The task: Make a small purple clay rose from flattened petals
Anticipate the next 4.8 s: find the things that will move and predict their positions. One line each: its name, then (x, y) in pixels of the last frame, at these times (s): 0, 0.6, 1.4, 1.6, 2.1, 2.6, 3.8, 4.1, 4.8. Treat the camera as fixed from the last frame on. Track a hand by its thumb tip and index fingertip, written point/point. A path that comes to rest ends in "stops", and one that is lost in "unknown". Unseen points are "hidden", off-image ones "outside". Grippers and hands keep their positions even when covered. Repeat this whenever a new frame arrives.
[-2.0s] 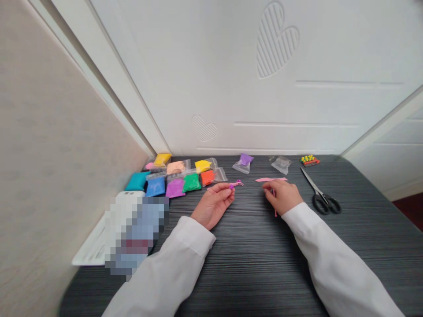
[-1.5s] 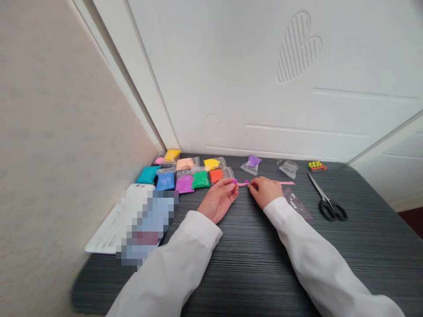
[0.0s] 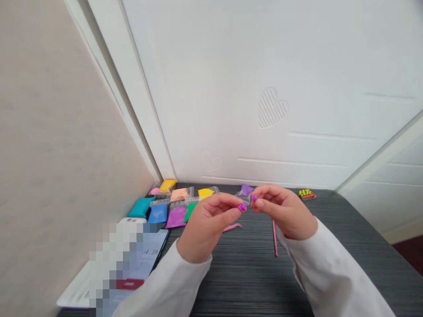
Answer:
small purple clay rose: (243, 208) (269, 208) (265, 204) (265, 203) (265, 202) (263, 199) (257, 192) stops
small purple clay rose: (254, 199) (274, 203) (270, 207) (270, 206) (270, 205) (270, 203) (265, 196) stops
left hand: (241, 213)/(241, 206) (263, 214)/(264, 204) (259, 207)/(261, 202) (260, 206)/(263, 202) (259, 205)/(265, 203) (257, 202)/(264, 199) (250, 196)/(257, 191) stops
right hand: (256, 205)/(253, 198) (274, 212)/(274, 199) (273, 217)/(265, 201) (274, 216)/(268, 199) (273, 213)/(270, 200) (274, 211)/(271, 203) (271, 207)/(267, 197) stops

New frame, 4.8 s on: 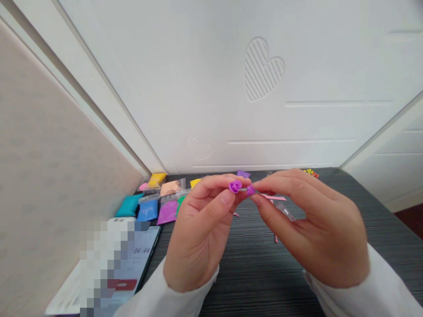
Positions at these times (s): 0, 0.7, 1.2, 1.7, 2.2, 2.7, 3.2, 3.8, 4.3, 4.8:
small purple clay rose: (235, 187) (237, 188) (239, 189) (238, 190) (230, 181) (238, 233) stops
small purple clay rose: (251, 190) (251, 191) (251, 189) (248, 190) (258, 184) (291, 164) (290, 165) (263, 188) (258, 197) hidden
left hand: (230, 194)/(235, 182) (229, 193)/(237, 184) (232, 196)/(238, 184) (230, 195)/(235, 184) (223, 187)/(227, 177) (237, 234)/(242, 233) (232, 213)/(235, 208) (244, 189)/(257, 187) (199, 188)/(220, 167) (211, 206)/(217, 193)
right hand: (261, 201)/(251, 191) (263, 203)/(252, 196) (259, 205)/(252, 193) (258, 204)/(250, 190) (267, 200)/(263, 187) (300, 172)/(292, 165) (300, 174)/(288, 168) (276, 202)/(268, 190) (270, 214)/(264, 198) (257, 216)/(248, 209)

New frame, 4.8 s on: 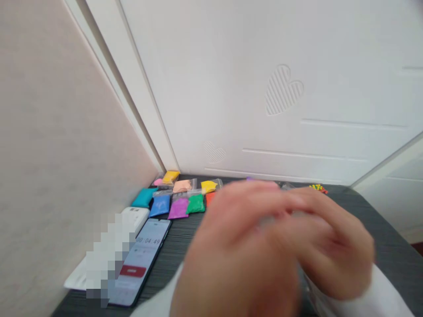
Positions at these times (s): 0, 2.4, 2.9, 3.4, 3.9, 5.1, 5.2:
small purple clay rose: hidden hidden outside (240, 221) (251, 234) (257, 243) (257, 243)
right hand: (275, 216)/(269, 209) (285, 285)/(278, 278) (276, 264)/(270, 259) (273, 235)/(267, 228) (264, 251)/(260, 239) (264, 252)/(260, 245) (265, 254)/(260, 245)

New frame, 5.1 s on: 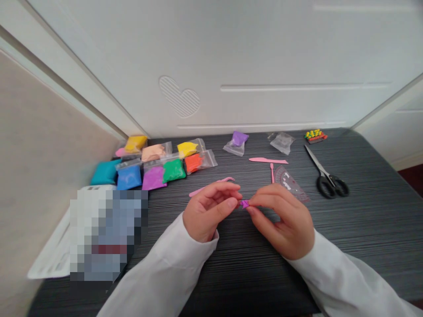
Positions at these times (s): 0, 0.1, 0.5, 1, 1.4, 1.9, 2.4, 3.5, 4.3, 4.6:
small purple clay rose: (245, 203) (245, 203) (244, 205) (244, 205) (245, 205) (245, 204) (246, 204) (244, 201) (245, 195) (248, 190)
left hand: (240, 203)/(239, 189) (241, 205)/(239, 189) (243, 210)/(240, 192) (245, 211)/(240, 193) (246, 210)/(241, 195) (246, 210)/(241, 195) (244, 206)/(243, 193) (244, 209)/(243, 191) (239, 205)/(239, 185) (231, 198)/(234, 182)
right hand: (253, 212)/(248, 206) (255, 213)/(248, 206) (254, 216)/(246, 208) (253, 214)/(246, 204) (252, 213)/(246, 206) (253, 211)/(246, 206) (255, 210)/(249, 208) (247, 201)/(247, 203) (247, 195)/(250, 196) (251, 191)/(253, 193)

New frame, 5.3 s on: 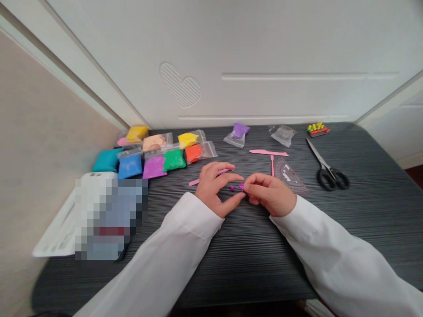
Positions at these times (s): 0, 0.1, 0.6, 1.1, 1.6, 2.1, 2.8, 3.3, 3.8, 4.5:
left hand: (241, 193)/(242, 180) (241, 193)/(243, 181) (240, 192)/(242, 185) (240, 191)/(241, 187) (236, 186)/(237, 177) (237, 184)/(240, 184) (237, 187)/(237, 182) (237, 188)/(237, 184) (237, 188)/(238, 185) (233, 191)/(239, 189)

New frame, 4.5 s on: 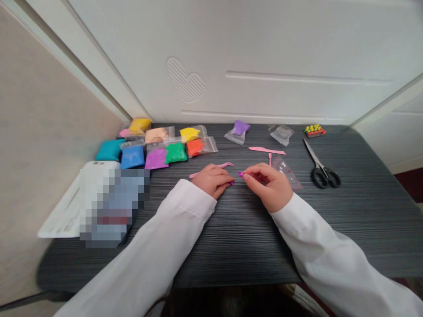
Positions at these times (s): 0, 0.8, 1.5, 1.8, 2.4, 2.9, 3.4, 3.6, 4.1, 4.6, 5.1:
small purple clay rose: (232, 182) (230, 167) (237, 173) (237, 174) stops
left hand: (232, 184)/(237, 183) (230, 169)/(227, 165) (237, 175)/(235, 170) (239, 177)/(235, 172) (240, 179)/(236, 173) (239, 179)/(237, 173) stops

